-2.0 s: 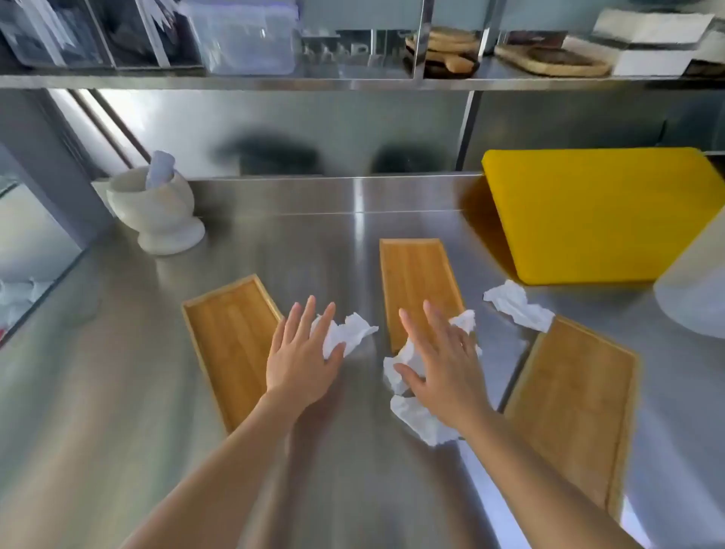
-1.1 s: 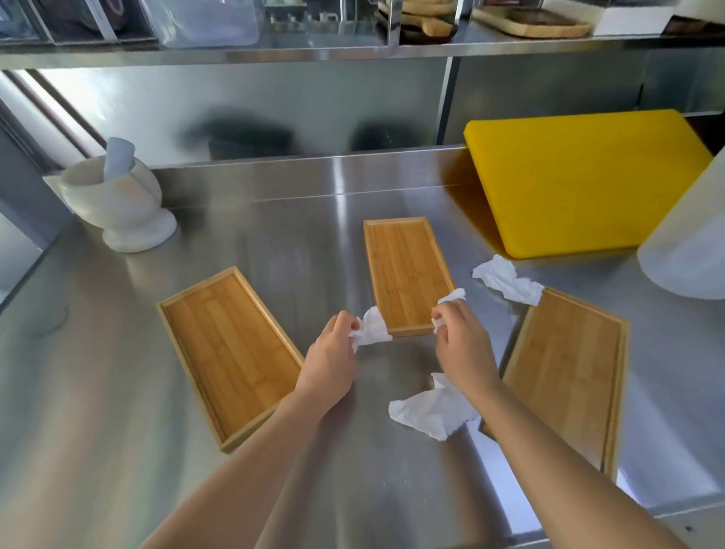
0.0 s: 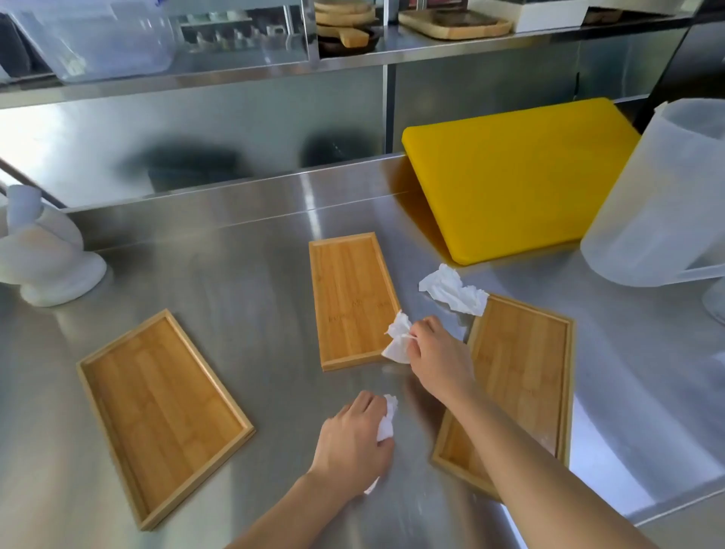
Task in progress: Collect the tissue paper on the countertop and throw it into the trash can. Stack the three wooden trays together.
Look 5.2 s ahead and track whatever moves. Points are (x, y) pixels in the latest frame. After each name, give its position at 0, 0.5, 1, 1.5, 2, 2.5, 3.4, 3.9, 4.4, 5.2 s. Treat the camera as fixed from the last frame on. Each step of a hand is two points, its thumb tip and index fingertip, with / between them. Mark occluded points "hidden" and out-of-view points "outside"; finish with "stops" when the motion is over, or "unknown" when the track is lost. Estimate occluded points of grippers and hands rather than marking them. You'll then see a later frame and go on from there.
crumpled white tissue: (399, 338) (458, 339) (523, 340) (595, 340) outside outside hidden hidden hidden hidden
crumpled white tissue: (385, 423) (441, 336) (449, 334) (486, 347) hidden hidden hidden hidden hidden hidden
crumpled white tissue: (453, 291) (453, 291) (446, 294) (481, 292) (616, 514) outside hidden hidden hidden hidden
left hand: (379, 434)/(377, 426) (434, 303)/(429, 293) (447, 302)/(448, 294) (477, 291)/(469, 289) (610, 441)/(660, 480) outside outside outside outside (476, 444)/(441, 384)
right hand: (411, 331)/(412, 329) (486, 288)/(493, 288) (531, 295)/(532, 304) (573, 310)/(567, 321) outside outside outside outside outside (500, 439)/(544, 410)

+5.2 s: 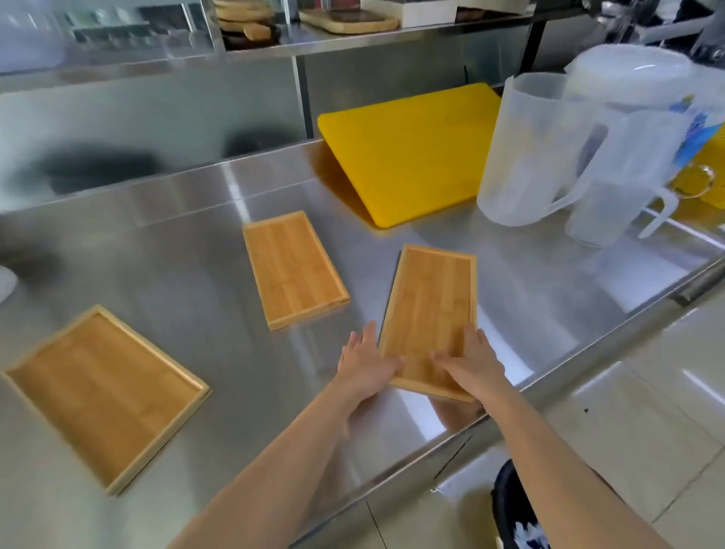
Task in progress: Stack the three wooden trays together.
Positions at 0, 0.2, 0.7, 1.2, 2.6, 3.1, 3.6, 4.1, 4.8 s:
rectangular wooden tray: (432, 317) (427, 318) (418, 300) (325, 245) (292, 258) stops
rectangular wooden tray: (107, 395) (107, 395) (107, 395) (107, 395) (107, 395) (107, 395) (107, 395) (107, 395) (124, 399)
left hand: (405, 356)/(374, 319) (407, 349)/(399, 327) (372, 313)/(374, 314) (277, 263)/(275, 283) (286, 286)/(265, 277) (284, 317)/(272, 309) (280, 316)/(270, 306) (170, 331)/(145, 321) (68, 425)/(35, 428)
right hand: (423, 348)/(456, 323) (422, 339)/(447, 321) (445, 314)/(450, 314) (359, 239)/(358, 242) (312, 255)/(322, 242) (329, 302)/(336, 289) (326, 304)/(335, 272) (245, 304)/(250, 285) (130, 391)/(156, 359)

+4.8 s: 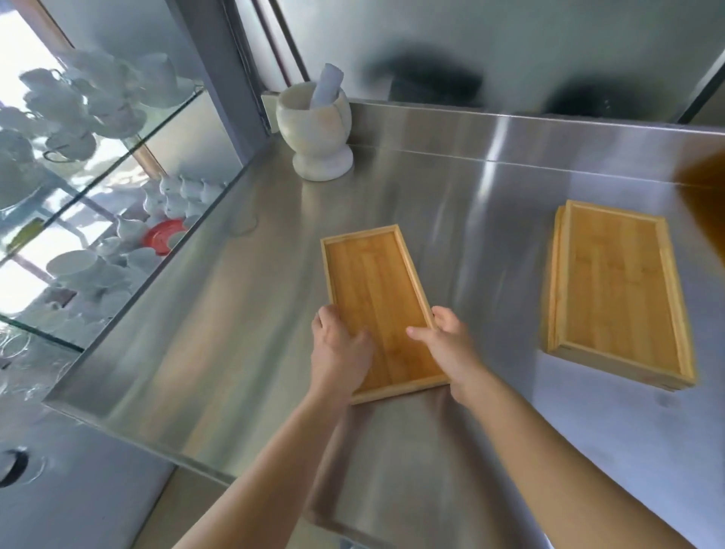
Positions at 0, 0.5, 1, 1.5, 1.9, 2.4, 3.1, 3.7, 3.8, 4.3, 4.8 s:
rectangular wooden tray: (617, 286) (617, 286) (617, 286) (617, 286) (617, 286) (601, 363) (598, 361) (600, 361) (600, 360) (593, 362) (590, 365)
rectangular wooden tray: (552, 289) (552, 289) (552, 289) (552, 289) (552, 289) (645, 371) (639, 372) (640, 371) (639, 370) (630, 369) (623, 373)
rectangular wooden tray: (379, 311) (409, 296) (627, 257) (620, 274) (636, 273) (638, 278) (636, 279) (635, 278) (635, 277) (633, 278) (624, 279)
left hand: (362, 325)/(340, 307) (370, 292)/(368, 295) (558, 303)/(582, 287) (567, 303)/(569, 285) (596, 360)/(598, 334) (588, 353)/(590, 340) (585, 351)/(584, 334) (579, 349)/(576, 329) (576, 349)/(574, 326) (617, 240)/(569, 296) (572, 256)/(555, 309)
right hand: (406, 326)/(428, 304) (459, 309)/(461, 292) (705, 287)/(695, 285) (695, 305)/(689, 295) (649, 369)/(661, 352) (662, 370)/(680, 367) (672, 379)/(675, 367) (683, 378)/(680, 364) (682, 377)/(678, 363) (692, 313)/(670, 328) (691, 328)/(674, 332)

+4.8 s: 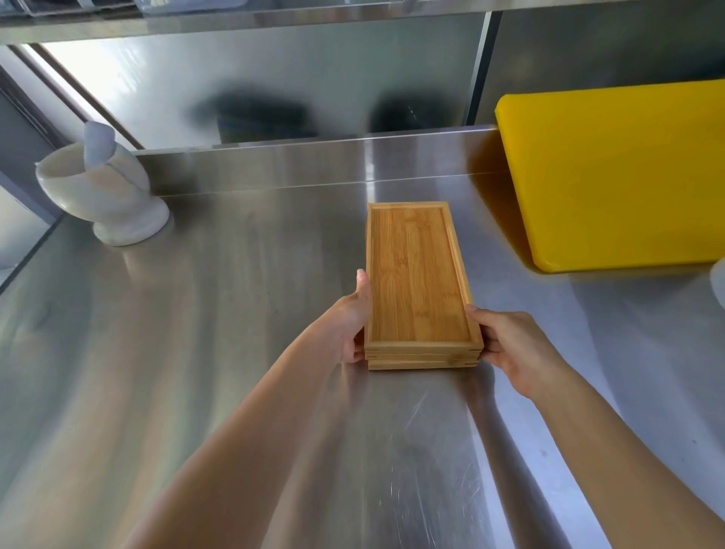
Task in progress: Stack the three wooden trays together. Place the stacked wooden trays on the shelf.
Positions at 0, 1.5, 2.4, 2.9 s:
rectangular wooden tray: (423, 357) (352, 109) (343, 21) (328, 21)
rectangular wooden tray: (423, 366) (352, 118) (342, 32) (328, 31)
rectangular wooden tray: (417, 275) outside outside outside
left hand: (363, 268)/(375, 317) (298, 26)/(301, 56) outside (291, 23)/(283, 8)
right hand: (463, 308)/(461, 311) (397, 13)/(385, 30) outside (350, 26)/(351, 3)

